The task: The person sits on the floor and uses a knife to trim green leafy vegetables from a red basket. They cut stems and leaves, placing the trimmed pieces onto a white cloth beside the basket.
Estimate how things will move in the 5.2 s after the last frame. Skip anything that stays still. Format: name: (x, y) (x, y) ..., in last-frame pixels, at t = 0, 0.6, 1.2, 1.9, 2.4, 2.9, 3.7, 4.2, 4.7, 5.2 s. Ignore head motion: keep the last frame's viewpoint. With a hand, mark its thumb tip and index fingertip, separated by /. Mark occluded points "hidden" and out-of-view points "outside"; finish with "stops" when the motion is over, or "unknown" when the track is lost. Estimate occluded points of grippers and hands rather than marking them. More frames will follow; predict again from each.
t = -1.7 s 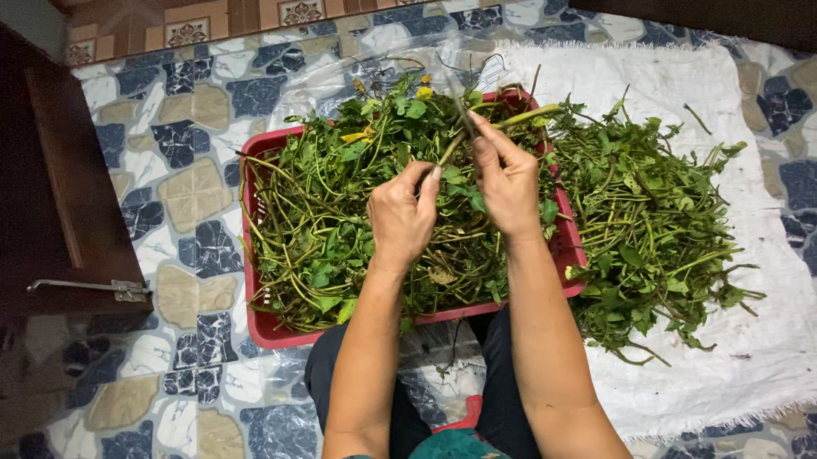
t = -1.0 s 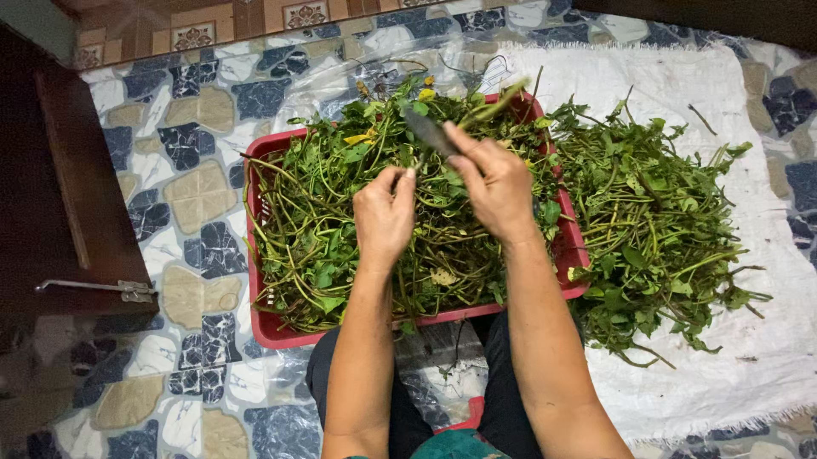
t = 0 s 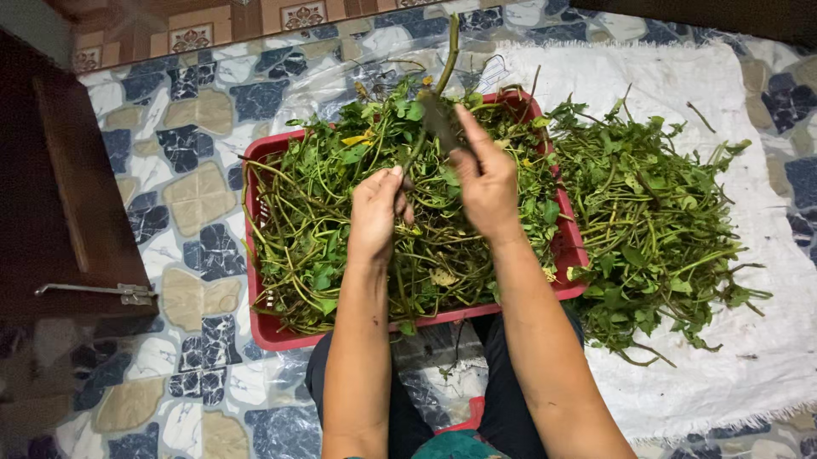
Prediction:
dark-bladed knife: (442, 128) (442, 131) (500, 120) (441, 132) (443, 148) (453, 120) (626, 96) (453, 148) (434, 173) (417, 162)
long thick green vine stem: (421, 130) (431, 132) (416, 133) (409, 130) (462, 154) (470, 133) (467, 175) (428, 180) stops
left hand: (398, 169)/(410, 186) (399, 171)/(398, 172) (389, 170)/(400, 186) (395, 166)/(407, 175) (415, 185)/(410, 172) (448, 180)/(435, 166) (448, 189)/(443, 178) (427, 178)/(400, 157) (417, 181)/(399, 163) (426, 181)/(368, 138)
right hand: (452, 148)/(464, 106) (455, 154)/(487, 98) (509, 127)/(503, 91) (455, 150)/(463, 130) (463, 164)/(468, 149) (468, 137)/(487, 130) (607, 117)/(645, 93) (470, 178)/(462, 137) (459, 195)/(460, 131) (440, 190)/(433, 154)

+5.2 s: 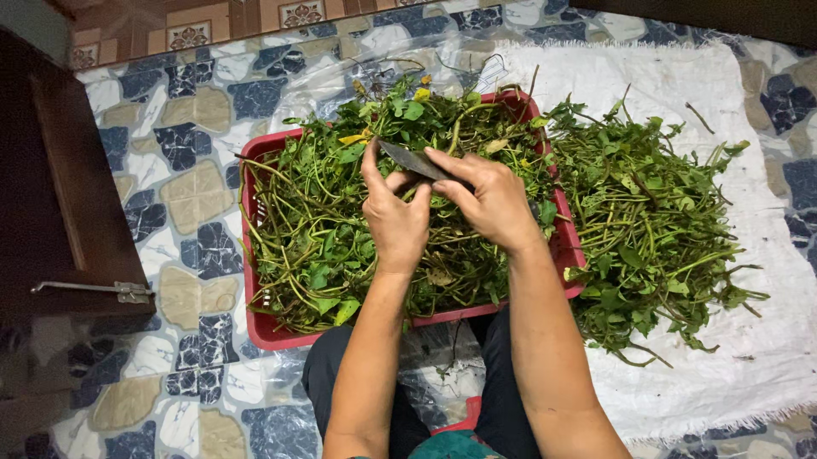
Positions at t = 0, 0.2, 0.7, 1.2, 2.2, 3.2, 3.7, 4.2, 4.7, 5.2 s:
dark-bladed knife: (415, 162) (469, 108) (421, 172) (481, 138) (475, 134) (466, 125) (438, 176) (424, 168) (525, 129) (580, 114)
long thick green vine stem: (421, 182) (433, 165) (427, 171) (426, 155) (451, 144) (455, 179) (438, 188) (419, 180) (424, 174) hidden
left hand: (424, 181)/(366, 138) (424, 177)/(357, 138) (422, 183)/(361, 139) (418, 177)/(378, 144) (466, 197)/(451, 161) (450, 193)/(455, 188) (443, 191)/(452, 190) (417, 179)/(418, 177) (422, 172)/(427, 172) (410, 187)/(404, 169)
right hand: (438, 190)/(431, 154) (468, 142)/(470, 108) (435, 190)/(431, 138) (472, 153)/(485, 103) (489, 146)/(471, 147) (491, 140)/(514, 121) (468, 193)/(467, 150) (446, 185)/(452, 162) (523, 147)/(550, 103) (578, 134)/(645, 111)

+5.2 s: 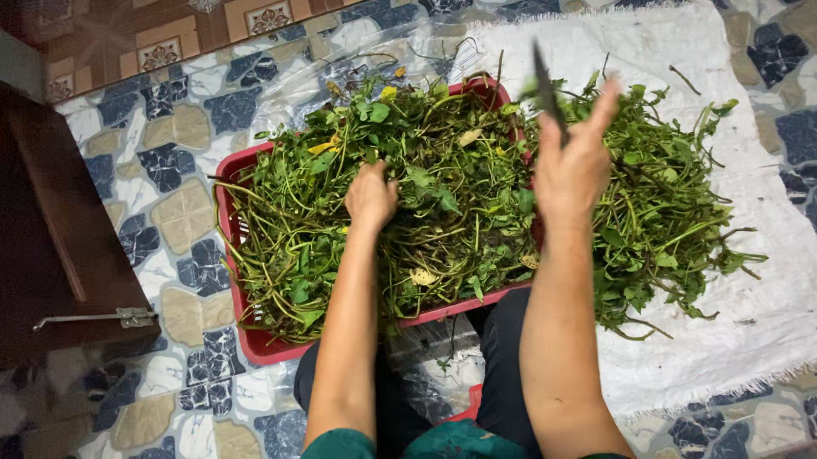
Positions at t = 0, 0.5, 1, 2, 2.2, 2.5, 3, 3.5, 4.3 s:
dark-bladed knife: (549, 96) (448, 120) (400, 164) (549, 68) (538, 109) (425, 155) (508, 90) (432, 156) (445, 162)
leafy green vine stem: (387, 159) (378, 133) (412, 169) (457, 161) (455, 149) (440, 167) (444, 143) (428, 144) (438, 153)
left hand: (394, 184)/(387, 167) (372, 150)/(368, 143) (402, 185)/(391, 168) (445, 180)/(447, 171) (445, 169)/(447, 159) (438, 179)/(434, 174) (411, 168)/(408, 153) (410, 170)/(414, 159) (446, 164)/(429, 136)
right hand: (549, 116)/(615, 85) (458, 147)/(474, 100) (419, 181)/(424, 151) (546, 90)/(585, 70) (517, 131)/(538, 82) (443, 171)/(455, 145) (509, 122)/(509, 114) (445, 177)/(463, 100) (458, 169)/(445, 138)

